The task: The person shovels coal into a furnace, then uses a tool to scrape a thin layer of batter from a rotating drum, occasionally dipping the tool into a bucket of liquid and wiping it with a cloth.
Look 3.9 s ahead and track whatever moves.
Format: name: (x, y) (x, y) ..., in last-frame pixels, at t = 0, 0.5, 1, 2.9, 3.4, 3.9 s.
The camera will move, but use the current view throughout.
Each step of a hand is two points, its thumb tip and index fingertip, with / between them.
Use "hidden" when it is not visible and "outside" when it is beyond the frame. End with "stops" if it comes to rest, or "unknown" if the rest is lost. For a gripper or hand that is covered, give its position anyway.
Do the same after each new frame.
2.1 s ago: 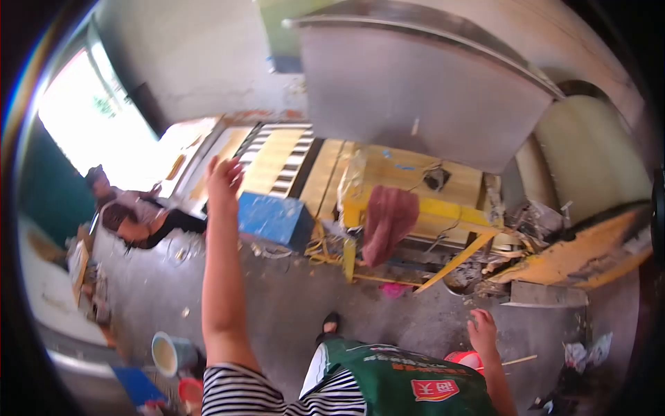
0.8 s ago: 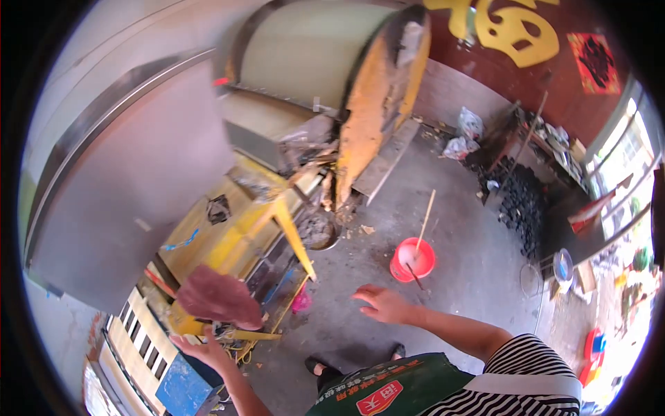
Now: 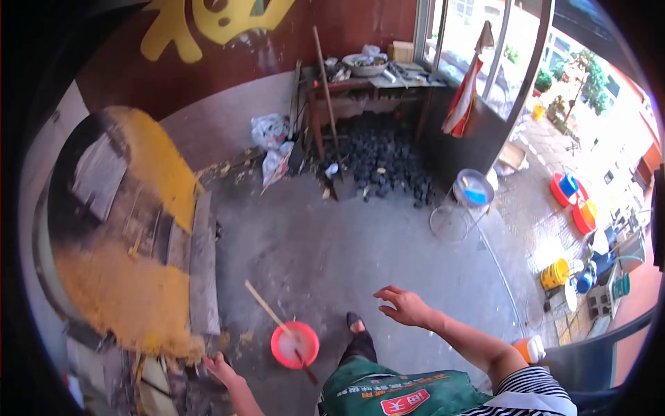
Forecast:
long wooden-handled shovel: (331, 116) (331, 116) (331, 116) hidden hidden (271, 203)
gray metal furnace door: (100, 175) (100, 175) (100, 175) (100, 175) (124, 138) (167, 90)
left hand: (217, 352)/(203, 351) (226, 209)/(218, 213) (282, 220)/(278, 227) unknown
right hand: (384, 306)/(380, 293) (374, 145)/(370, 138) (335, 98)/(333, 98) unknown

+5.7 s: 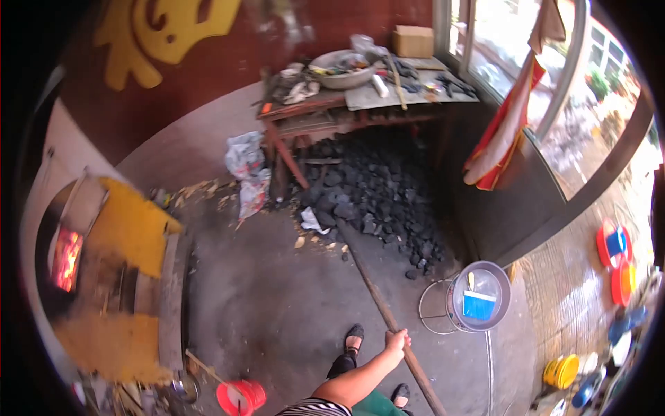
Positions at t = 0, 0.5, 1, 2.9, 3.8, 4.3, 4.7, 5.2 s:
long wooden-handled shovel: hidden hidden hidden hidden hidden (144, 363) (144, 354) (145, 344)

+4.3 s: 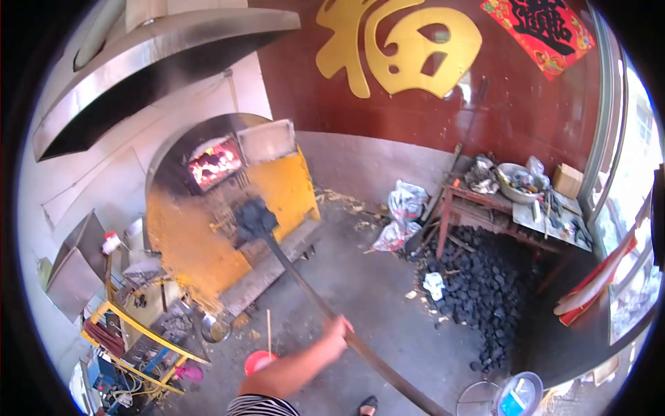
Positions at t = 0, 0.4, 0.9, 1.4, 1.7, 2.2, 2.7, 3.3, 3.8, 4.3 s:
long wooden-handled shovel: (320, 304) (322, 298) (323, 290) (263, 220) (239, 194) (272, 237) (255, 214) (361, 305) (463, 406) (483, 346)

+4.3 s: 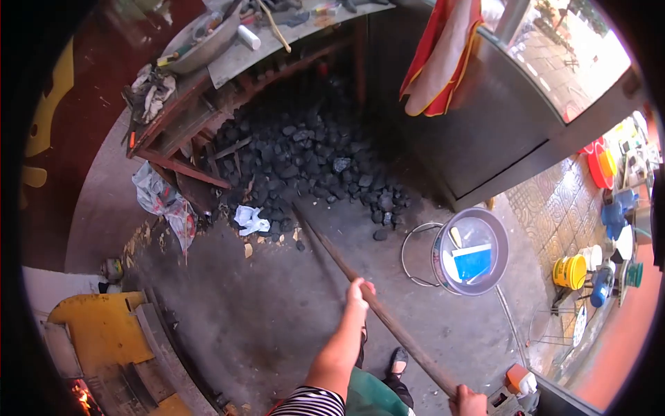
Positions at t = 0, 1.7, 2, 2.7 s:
long wooden-handled shovel: (353, 279) hidden hidden outside

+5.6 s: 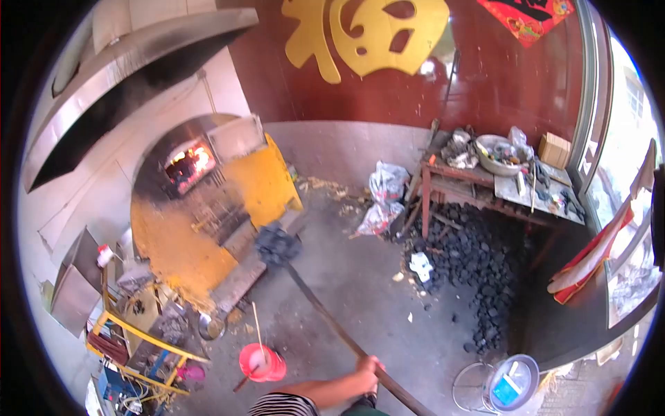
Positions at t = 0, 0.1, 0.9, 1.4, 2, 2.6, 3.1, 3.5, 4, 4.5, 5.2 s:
long wooden-handled shovel: hidden (294, 285) (254, 231) (307, 221) (390, 175) (375, 177) (272, 204) (256, 171) (366, 145) (425, 148) (239, 264)
gray metal furnace door: (236, 137) (236, 137) (236, 137) (236, 137) (236, 137) (240, 125) (206, 138) (190, 165) stops

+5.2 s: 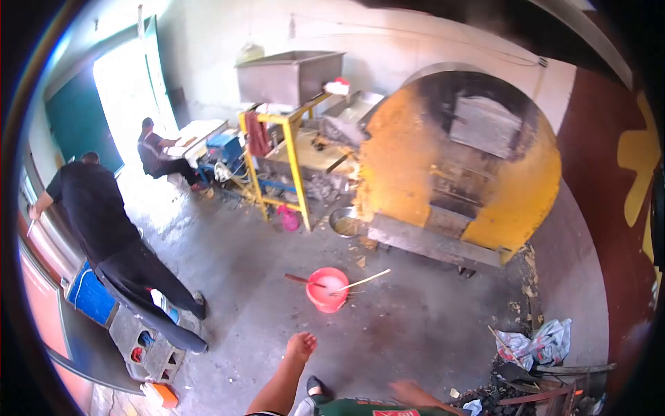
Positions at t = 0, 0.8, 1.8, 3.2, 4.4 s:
left hand: (303, 334)/(304, 333) (223, 178)/(220, 175) (243, 123)/(236, 114) (255, 166)/(261, 164) (263, 169)/(267, 167)
right hand: (392, 394)/(391, 388) (302, 260)/(307, 260) (248, 184)/(253, 186) (288, 158)/(293, 158) (327, 100)/(328, 98)

